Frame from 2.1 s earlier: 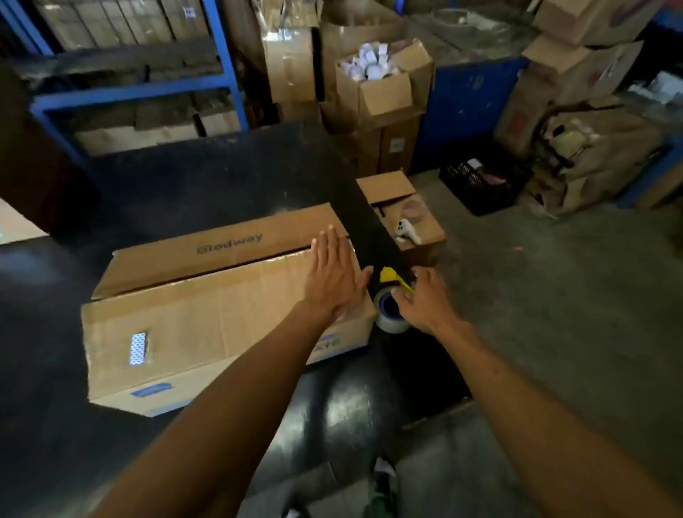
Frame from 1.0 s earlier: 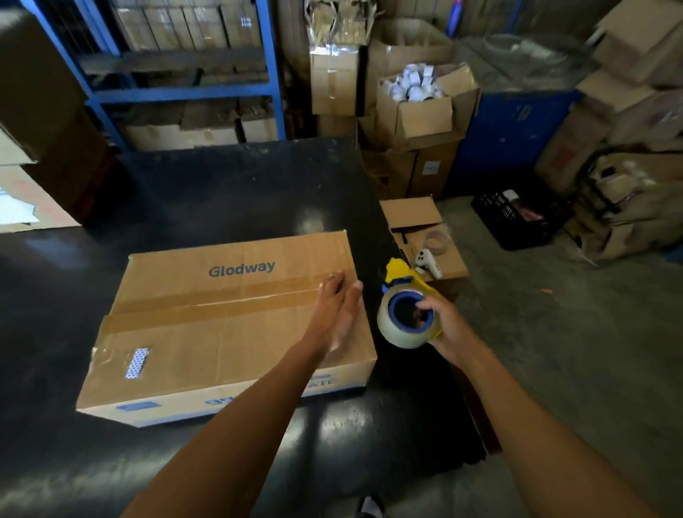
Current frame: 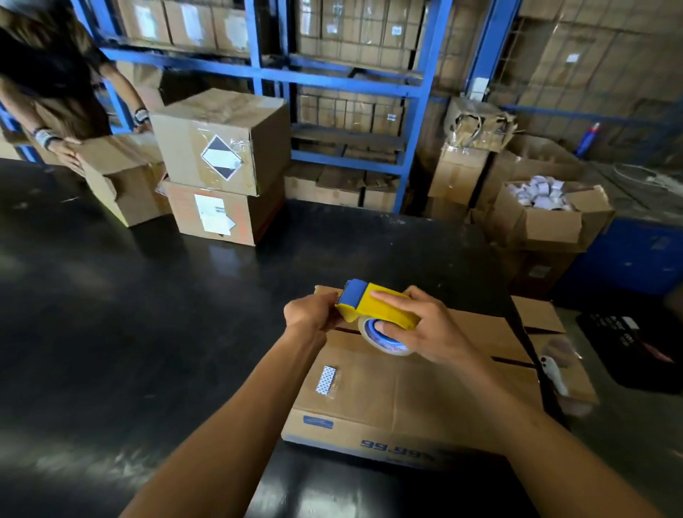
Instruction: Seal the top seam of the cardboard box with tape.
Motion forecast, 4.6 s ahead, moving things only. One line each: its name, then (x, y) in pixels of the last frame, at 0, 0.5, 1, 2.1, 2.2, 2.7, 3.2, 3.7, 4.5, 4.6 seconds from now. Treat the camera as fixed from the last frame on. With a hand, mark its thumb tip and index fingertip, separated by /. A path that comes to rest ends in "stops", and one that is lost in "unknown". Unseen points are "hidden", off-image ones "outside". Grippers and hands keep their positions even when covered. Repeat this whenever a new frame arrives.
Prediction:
yellow and blue tape dispenser: (379, 315) (379, 331) (386, 334) (394, 260) (401, 265) (381, 327) (368, 332) stops
Glodway cardboard box: (416, 379) (416, 379) (416, 379) (416, 379) (416, 379) (416, 379) (416, 379) (416, 379) (408, 365) (409, 364)
left hand: (342, 298)/(339, 301) (299, 319)/(295, 312) (306, 316)/(308, 318) (328, 271)/(354, 287) (336, 279)/(344, 282) (311, 308)/(312, 319) (298, 328)/(300, 327) (282, 336)/(264, 336) (324, 342)/(319, 322) (325, 342)/(318, 323)
right hand: (381, 325)/(376, 289) (378, 341)/(366, 316) (383, 339)/(370, 316) (394, 265)/(385, 234) (399, 270)/(389, 239) (375, 330)/(363, 304) (359, 332)/(347, 313) (357, 334)/(346, 315) (352, 335)/(343, 317) (349, 336)/(343, 317)

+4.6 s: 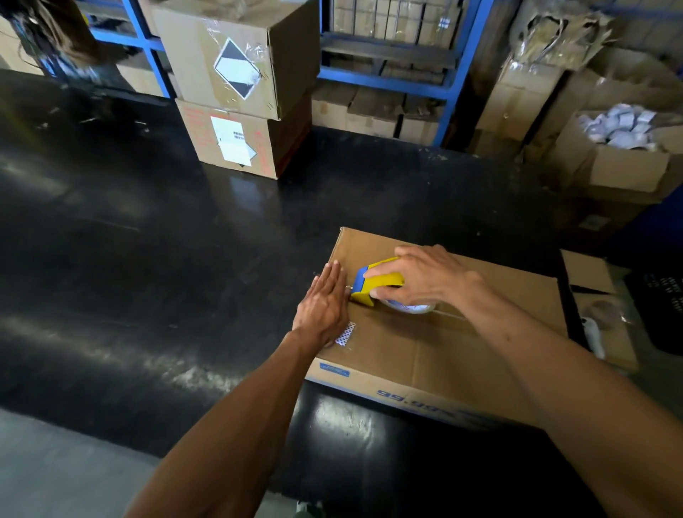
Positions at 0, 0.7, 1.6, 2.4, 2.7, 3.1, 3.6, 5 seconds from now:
yellow and blue tape dispenser: (388, 286) (460, 303) (509, 313) (526, 320) (589, 336) (590, 335) (593, 337) (652, 366)
Glodway cardboard box: (438, 326) (512, 345) (504, 345) (509, 348) (498, 348) (489, 343) (478, 342) (451, 331)
left hand: (345, 291)/(340, 269) (360, 289)/(343, 266) (430, 320)/(410, 280) (507, 357)/(466, 295) (503, 356)/(460, 298) (577, 379)/(510, 308) (567, 377)/(511, 308) (570, 351)/(533, 299)
right hand: (372, 288)/(366, 266) (444, 304)/(432, 284) (496, 318)/(478, 298) (510, 324)/(492, 301) (576, 340)/(551, 316) (579, 345)/(553, 316) (585, 347)/(558, 318) (640, 356)/(637, 329)

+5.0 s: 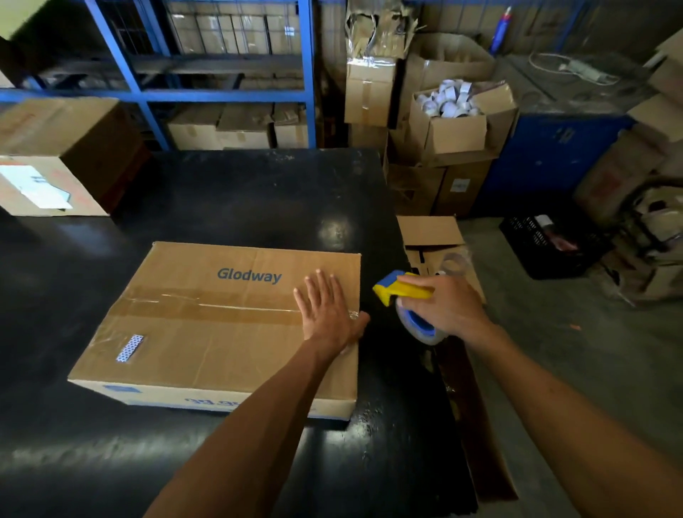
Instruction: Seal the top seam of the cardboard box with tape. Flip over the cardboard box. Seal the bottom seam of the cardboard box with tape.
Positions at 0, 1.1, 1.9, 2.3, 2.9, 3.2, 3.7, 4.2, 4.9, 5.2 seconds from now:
yellow and blue tape dispenser: (412, 303) (288, 356) (198, 387) (232, 401) (235, 404) (231, 401) (231, 400) (304, 404) (299, 398) (332, 397)
Glodway cardboard box: (229, 326) (246, 318) (219, 335) (219, 335) (219, 335) (219, 335) (229, 326) (230, 327) (239, 320) (246, 322)
left hand: (365, 309)/(331, 272) (273, 399)/(288, 344) (179, 359)/(178, 351) (134, 391)/(130, 380) (149, 392)/(139, 379) (150, 391)/(114, 360) (199, 399)/(207, 359) (192, 402)/(202, 359) (268, 394)/(278, 355) (269, 393)/(278, 354)
right hand: (398, 298)/(400, 274) (277, 343)/(292, 305) (199, 412)/(187, 362) (239, 428)/(218, 389) (234, 428)/(217, 396) (228, 424)/(213, 389) (229, 426)/(214, 390) (312, 446)/(287, 403) (302, 427)/(276, 390) (338, 429)/(315, 389)

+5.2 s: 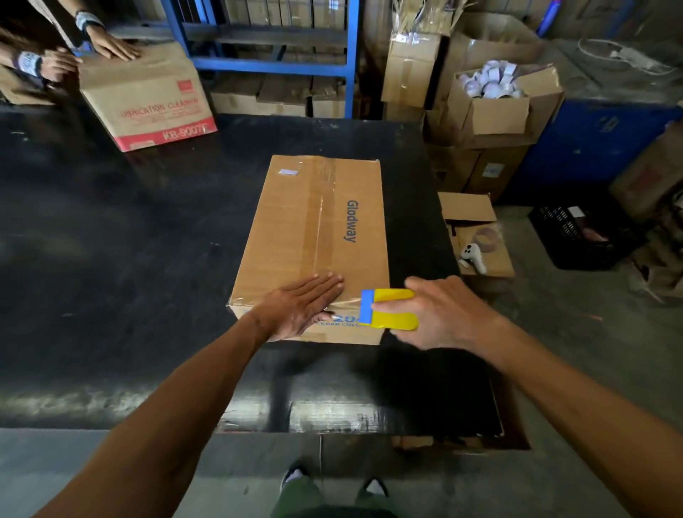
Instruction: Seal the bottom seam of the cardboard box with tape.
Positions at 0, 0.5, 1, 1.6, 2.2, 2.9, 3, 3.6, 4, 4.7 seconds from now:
yellow and blue tape dispenser: (392, 309) (423, 310) (441, 312) (431, 306) (430, 262) (383, 244) (382, 242) (384, 229) (404, 233) (369, 239)
Glodway cardboard box: (317, 246) (320, 250) (321, 247) (319, 246) (325, 252) (312, 257) (312, 255) (283, 251) (284, 238) (326, 239)
left hand: (329, 312)/(337, 282) (371, 319)/(379, 286) (375, 312)/(383, 282) (400, 304)/(381, 265) (359, 320)/(339, 267) (326, 313)/(307, 239) (339, 305)/(318, 244) (368, 288)/(336, 238) (371, 300)/(349, 244) (316, 301)/(335, 269)
right hand: (397, 334)/(378, 302) (435, 342)/(413, 309) (456, 343)/(433, 313) (441, 342)/(428, 311) (419, 254)/(427, 229) (372, 228)/(384, 207) (369, 228)/(382, 206) (376, 211)/(394, 196) (399, 214)/(417, 201) (356, 220)/(371, 201)

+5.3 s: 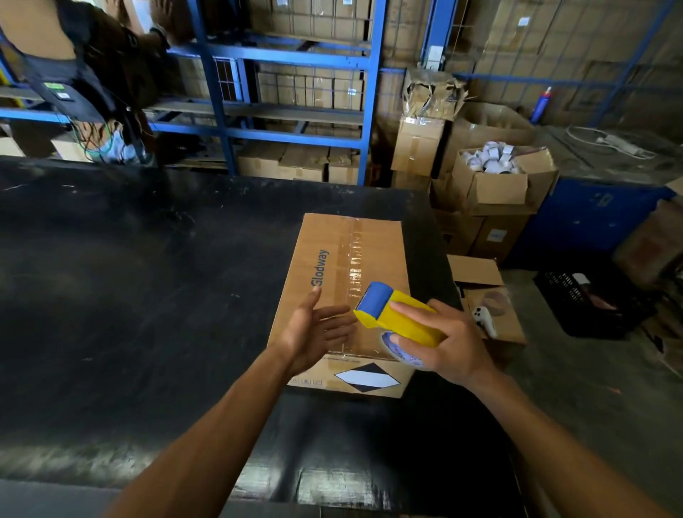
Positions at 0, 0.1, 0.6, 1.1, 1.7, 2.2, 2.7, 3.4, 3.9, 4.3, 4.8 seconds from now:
yellow and blue tape dispenser: (399, 323) (395, 332) (363, 356) (353, 358) (337, 355) (335, 352) (337, 356) (370, 357) (371, 360) (412, 363) (414, 358)
left hand: (324, 290)/(351, 311) (330, 291)/(356, 313) (317, 351)/(314, 335) (275, 347)/(267, 337) (270, 345)/(257, 335) (296, 354)/(306, 325) (300, 353)/(309, 326) (298, 357)/(312, 325) (337, 357)/(344, 324) (337, 357)/(344, 323) (372, 359)/(381, 326)
right hand: (397, 338)/(397, 299) (393, 354)/(387, 315) (363, 379)/(349, 342) (360, 394)/(341, 362) (337, 368)/(320, 340) (334, 367)/(319, 340) (345, 393)/(333, 361) (377, 386)/(360, 355) (391, 403)/(370, 367) (424, 394)/(404, 359) (426, 391)/(405, 357)

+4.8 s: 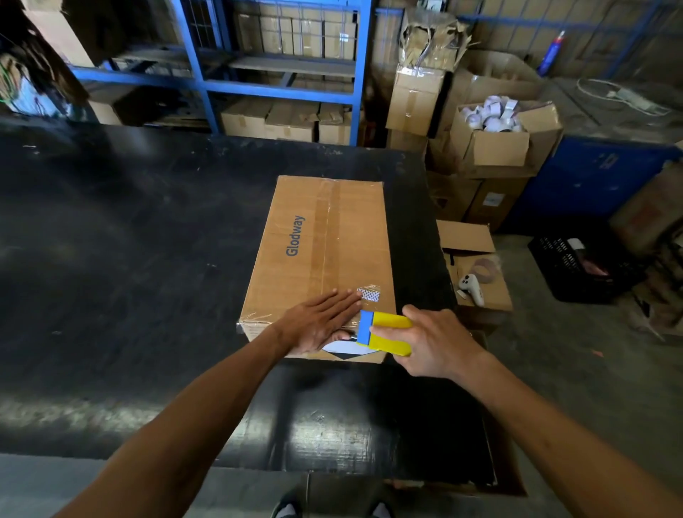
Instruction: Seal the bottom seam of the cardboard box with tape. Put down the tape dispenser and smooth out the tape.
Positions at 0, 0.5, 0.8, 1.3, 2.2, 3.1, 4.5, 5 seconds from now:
yellow and blue tape dispenser: (387, 332) (435, 333) (432, 331) (443, 328) (460, 353) (440, 366) (414, 351) (414, 351)
Glodway cardboard box: (322, 265) (324, 265) (324, 267) (326, 266) (327, 266) (329, 264) (302, 254) (298, 256)
left hand: (347, 332)/(357, 299) (347, 331)/(356, 299) (372, 335)/(379, 303) (378, 332)/(389, 301) (396, 335)/(399, 326) (403, 309)/(393, 278) (302, 261)/(290, 239) (274, 277)/(272, 238)
right hand: (399, 365)/(378, 332) (445, 361)/(422, 325) (441, 360)/(418, 328) (450, 357)/(428, 326) (443, 342)/(438, 323) (430, 330)/(444, 320) (321, 292)/(346, 266) (327, 285)/(356, 266)

